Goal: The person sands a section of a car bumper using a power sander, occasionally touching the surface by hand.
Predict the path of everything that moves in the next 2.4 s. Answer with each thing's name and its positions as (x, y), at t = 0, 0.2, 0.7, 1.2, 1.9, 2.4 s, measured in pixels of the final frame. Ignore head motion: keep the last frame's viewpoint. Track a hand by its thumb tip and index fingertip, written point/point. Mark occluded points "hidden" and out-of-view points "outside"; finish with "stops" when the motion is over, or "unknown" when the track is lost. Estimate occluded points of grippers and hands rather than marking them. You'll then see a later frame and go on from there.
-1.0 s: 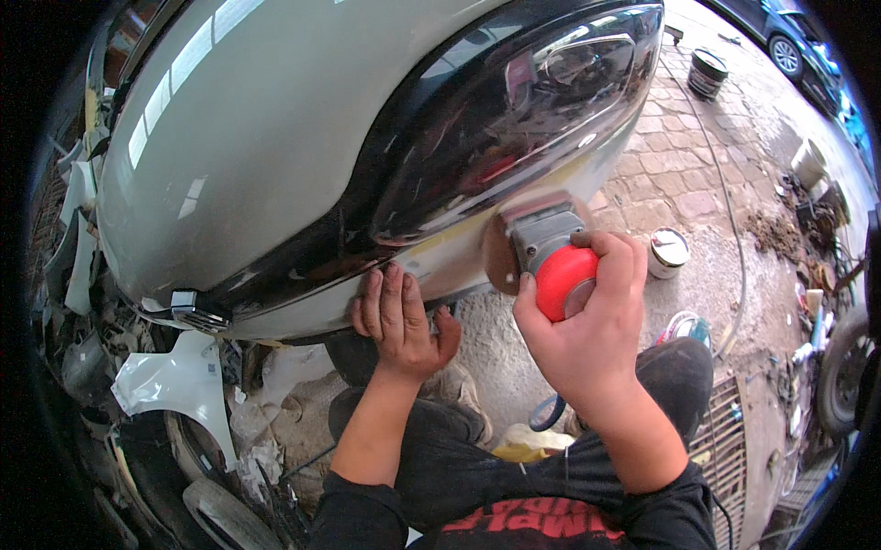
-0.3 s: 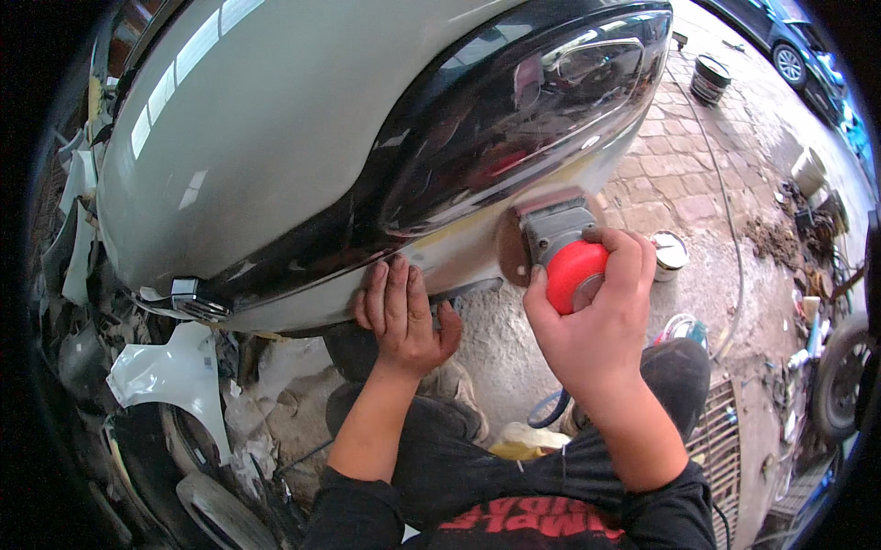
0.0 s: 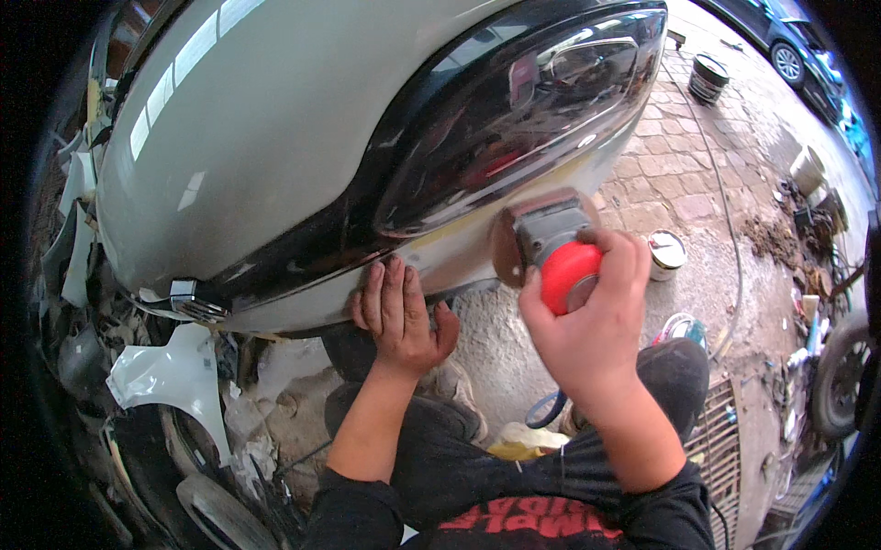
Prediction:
red and grey power sander: (557, 252) (563, 252) (531, 263) (511, 275) (607, 221) (679, 262)
left hand: (437, 304)/(405, 266) (438, 304)/(407, 266) (421, 331)/(383, 283) (409, 368)/(355, 298) (398, 367)/(346, 300) (565, 252)/(550, 188)
right hand: (546, 277)/(595, 236) (545, 278)/(597, 233) (517, 298)/(565, 248) (495, 313)/(538, 267) (598, 239)/(646, 206) (668, 272)/(709, 257)

